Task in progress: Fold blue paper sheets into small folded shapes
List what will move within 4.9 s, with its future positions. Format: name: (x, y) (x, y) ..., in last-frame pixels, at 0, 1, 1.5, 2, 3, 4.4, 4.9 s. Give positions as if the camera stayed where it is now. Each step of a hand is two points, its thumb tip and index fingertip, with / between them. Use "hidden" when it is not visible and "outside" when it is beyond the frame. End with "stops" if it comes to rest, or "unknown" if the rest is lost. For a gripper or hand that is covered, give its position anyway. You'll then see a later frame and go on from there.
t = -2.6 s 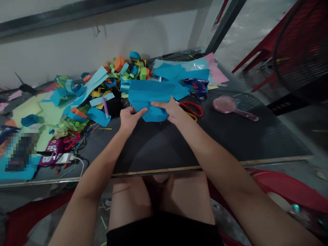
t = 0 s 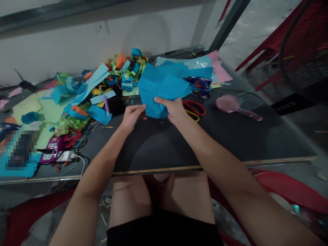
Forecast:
creased blue paper sheet: (161, 90) (165, 85) (164, 84) (160, 90) (158, 92) (155, 95) (134, 83)
left hand: (148, 103)/(146, 113) (150, 107)/(150, 108) (149, 106)/(148, 109) (151, 107)/(147, 113) (153, 110)/(146, 116) (144, 102)/(141, 109) (134, 96)/(131, 100)
right hand: (153, 99)/(160, 84) (157, 94)/(164, 86) (156, 94)/(164, 83) (152, 98)/(161, 84) (151, 101)/(158, 84) (153, 96)/(157, 88) (140, 108)/(143, 107)

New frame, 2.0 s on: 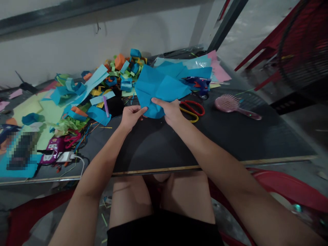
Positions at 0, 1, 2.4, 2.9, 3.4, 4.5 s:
creased blue paper sheet: (159, 90) (156, 93) (154, 95) (132, 84) (153, 83) (144, 93)
left hand: (150, 107)/(146, 113) (152, 111)/(145, 117) (143, 102)/(140, 110) (133, 97)/(130, 100) (123, 94)/(137, 96) (140, 103)/(139, 99)
right hand: (150, 99)/(160, 84) (149, 101)/(157, 85) (152, 96)/(156, 88) (139, 108)/(142, 108) (156, 93)/(158, 95) (149, 100)/(151, 98)

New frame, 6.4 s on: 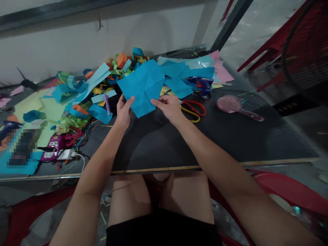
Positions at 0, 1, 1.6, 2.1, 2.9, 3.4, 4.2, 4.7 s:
creased blue paper sheet: (142, 87) (150, 81) (151, 85) (152, 85) (152, 84) (152, 82) (144, 81) (146, 80)
left hand: (133, 95)/(132, 92) (150, 104)/(146, 105) (156, 109)/(150, 113) (156, 109)/(150, 113) (155, 108)/(148, 114) (153, 107)/(147, 113) (150, 103)/(146, 105) (151, 104)/(147, 106)
right hand: (150, 99)/(158, 109) (150, 98)/(153, 104) (154, 95)/(162, 106) (155, 95)/(162, 106) (155, 94)/(162, 106) (155, 94)/(164, 107) (151, 97)/(153, 104) (166, 86)/(164, 97)

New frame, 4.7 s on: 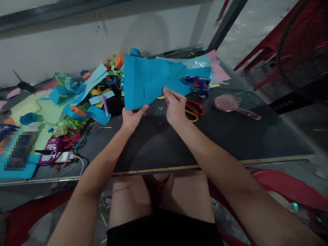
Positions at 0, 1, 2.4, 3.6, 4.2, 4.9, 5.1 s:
creased blue paper sheet: (143, 81) (152, 82) (150, 83) (146, 84) (150, 80) (144, 84) (139, 82)
left hand: (149, 104)/(145, 107) (151, 109)/(145, 112) (153, 107)/(149, 111) (150, 104)/(147, 109) (142, 99)/(143, 110) (142, 98)/(139, 105) (140, 98)/(135, 107)
right hand: (163, 87)/(161, 98) (153, 95)/(153, 96) (154, 94)/(155, 99) unknown

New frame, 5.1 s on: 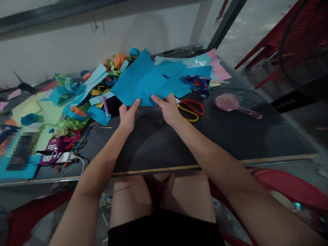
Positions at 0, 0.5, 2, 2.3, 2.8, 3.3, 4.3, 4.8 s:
creased blue paper sheet: (139, 82) (140, 85) (149, 109) (150, 107) (149, 108) stops
left hand: (140, 98)/(135, 107) (138, 98)/(135, 102) (142, 116)/(137, 101) (144, 120)/(145, 117) (145, 120)/(146, 117) (143, 120)/(153, 122) (145, 120)/(146, 120) (145, 120)/(150, 121)
right hand: (151, 95)/(150, 96) (151, 97)/(152, 99) (156, 124)/(154, 124) (154, 115)/(155, 117) (154, 113)/(157, 114) (153, 113)/(154, 115) (153, 113)/(154, 109) (153, 113)/(154, 109)

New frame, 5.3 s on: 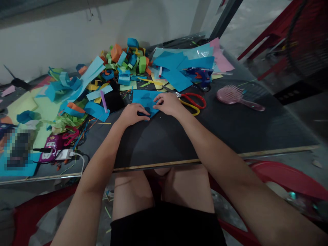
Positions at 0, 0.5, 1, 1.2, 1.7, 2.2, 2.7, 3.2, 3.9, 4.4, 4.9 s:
creased blue paper sheet: (147, 102) (146, 101) (148, 101) (149, 101) (150, 102) (149, 99) (144, 101) (144, 88) (135, 86) (136, 86) (146, 79)
left hand: (150, 119)/(150, 115) (149, 119)/(149, 116) (149, 120)/(149, 116) (149, 120)/(150, 116) (149, 120)/(149, 117) (152, 118)/(151, 116) (154, 119)/(151, 117) (142, 98)/(118, 84) (138, 95)/(129, 85) (138, 96)/(131, 90) (140, 93)/(138, 102)
right hand: (153, 107)/(153, 104) (152, 107)/(152, 104) (151, 114)/(154, 96) (151, 110)/(160, 93) (169, 94)/(168, 90) (156, 104)/(162, 94) (154, 100)/(155, 96) (160, 80)/(160, 76) (148, 90)/(153, 101) (151, 89)/(155, 101) (148, 90)/(154, 99)

